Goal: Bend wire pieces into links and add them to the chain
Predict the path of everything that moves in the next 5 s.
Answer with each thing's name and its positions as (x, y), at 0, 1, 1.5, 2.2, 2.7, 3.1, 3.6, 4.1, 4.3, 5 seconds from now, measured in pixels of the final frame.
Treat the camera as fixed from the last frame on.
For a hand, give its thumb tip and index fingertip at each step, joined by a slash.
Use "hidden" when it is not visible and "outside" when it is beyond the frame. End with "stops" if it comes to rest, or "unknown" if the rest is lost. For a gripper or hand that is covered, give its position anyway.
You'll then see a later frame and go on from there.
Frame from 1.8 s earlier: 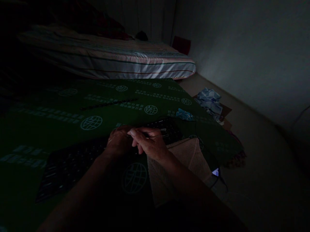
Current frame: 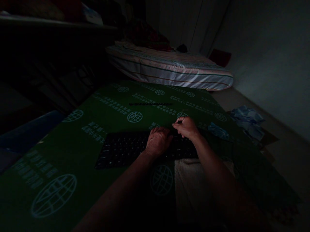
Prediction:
black-handled wire keycap puller: (179, 122) (177, 125) (177, 127) (178, 128) (181, 125) (187, 123) (195, 118) (185, 122) (178, 125) (190, 120)
small black keycap: hidden hidden hidden hidden hidden hidden hidden (172, 124) (171, 124) (182, 118)
left hand: (171, 136)/(169, 135) (171, 134)/(170, 133) (169, 134)/(171, 134) (169, 133)/(171, 135) (173, 133)/(173, 136) (173, 132)/(174, 132) (172, 129)/(172, 128) (172, 126)/(171, 126) (172, 126)/(171, 126) (173, 123)/(170, 124)
right hand: (174, 125)/(175, 127) (173, 127)/(172, 130) (173, 128)/(173, 132) (173, 127)/(173, 132) (175, 125)/(175, 129) (178, 121)/(179, 127) (190, 113)/(187, 109) (177, 123)/(177, 120) (173, 127)/(170, 124) (182, 120)/(182, 118)

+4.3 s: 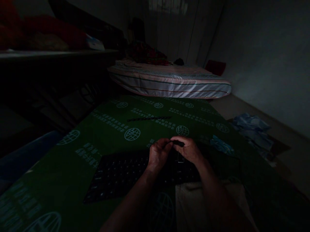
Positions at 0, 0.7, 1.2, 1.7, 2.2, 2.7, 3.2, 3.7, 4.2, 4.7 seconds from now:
black-handled wire keycap puller: (179, 143) (191, 137) (211, 133) (199, 134) (184, 122) hidden hidden hidden hidden hidden
small black keycap: (170, 141) (182, 135) (186, 131) (190, 128) (178, 123) (172, 117) (171, 118) (171, 117) (171, 117) (173, 116)
left hand: (172, 143)/(171, 143) (173, 141)/(170, 141) (169, 141)/(168, 139) (172, 149)/(175, 149) (171, 151)/(173, 155) stops
right hand: (173, 145)/(170, 141) (182, 137)/(182, 134) (201, 127)/(203, 126) (189, 131)/(190, 129) (178, 125)/(177, 123) (172, 120)/(170, 118) (171, 120)/(170, 118) (171, 120)/(170, 118) (171, 120)/(170, 117) (174, 110)/(175, 110)

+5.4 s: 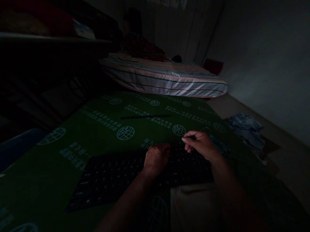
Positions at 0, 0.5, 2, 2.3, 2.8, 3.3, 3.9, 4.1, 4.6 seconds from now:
black-handled wire keycap puller: (193, 138) (187, 142) (183, 144) (183, 143) (180, 144) (179, 145) (179, 145) (182, 143) (190, 139)
left hand: (167, 150)/(170, 148) (163, 146)/(168, 144) (168, 150)/(171, 148) (171, 152)/(173, 150) (171, 152)/(174, 151) (171, 151)/(175, 150) (172, 150)/(174, 150) (172, 149)/(173, 150) (175, 147)/(175, 148)
right hand: (182, 139)/(184, 140) (176, 142)/(181, 149) (175, 144)/(177, 149) (175, 144)/(176, 146) (177, 144)/(175, 141) (177, 146)/(174, 141) (176, 145)/(174, 143) (177, 143)/(177, 142) (180, 139)/(182, 140)

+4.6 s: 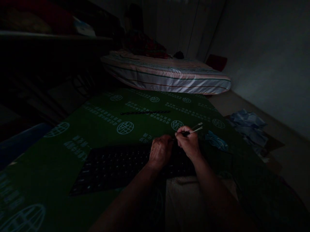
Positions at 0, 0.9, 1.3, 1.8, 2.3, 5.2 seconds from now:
black-handled wire keycap puller: (186, 133) (180, 132) (175, 136) (173, 135) (173, 135) hidden
small black keycap: hidden (172, 134) (170, 132) (170, 132) (170, 132) (171, 112)
left hand: (171, 142)/(172, 142) (172, 137)/(170, 136) (170, 134)/(169, 134) (171, 134)/(167, 135) unknown
right hand: (176, 134)/(177, 134) (175, 130)/(170, 126) (171, 136)/(166, 131) (170, 136)/(166, 132) (169, 137)/(167, 132) (171, 114)/(169, 113)

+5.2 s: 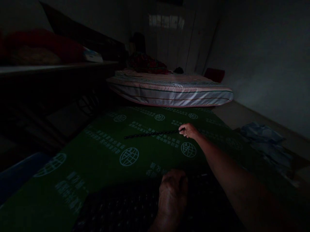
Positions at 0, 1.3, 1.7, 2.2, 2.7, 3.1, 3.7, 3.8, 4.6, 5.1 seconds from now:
black-handled wire keycap puller: hidden hidden hidden hidden (212, 157) (220, 162) (206, 168) (205, 169) (204, 168) (198, 168)
right hand: (180, 133)/(178, 131) (179, 134)/(179, 131) (179, 134)/(179, 130) (190, 124)/(189, 124) (201, 154)/(201, 156) (206, 160)/(206, 163) (196, 168)/(198, 173) (195, 169)/(198, 175) (195, 169)/(197, 173) (194, 172)/(191, 171)

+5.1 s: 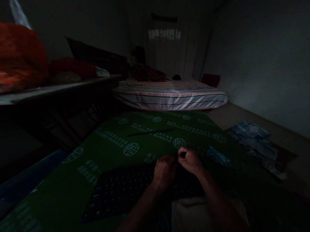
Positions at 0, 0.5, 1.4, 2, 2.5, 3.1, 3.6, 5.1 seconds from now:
black-handled wire keycap puller: (183, 155) (182, 154) (187, 153) (190, 152) (191, 150) (187, 156) (186, 157) hidden
small black keycap: hidden hidden hidden hidden (178, 155) (175, 154) (176, 154) (177, 130)
left hand: (174, 165)/(177, 164) (175, 163)/(178, 161) (177, 161)/(180, 161) (177, 161)/(181, 159) (177, 156)/(175, 156) (177, 156)/(174, 156) (177, 157)/(175, 157) (176, 161)/(178, 157)
right hand: (180, 158)/(178, 157) (179, 157)/(178, 156) (181, 154)/(181, 154) (180, 152)/(181, 158) (182, 147)/(179, 143) (179, 158)/(175, 155) (178, 158)/(176, 156) (177, 132)/(176, 131)

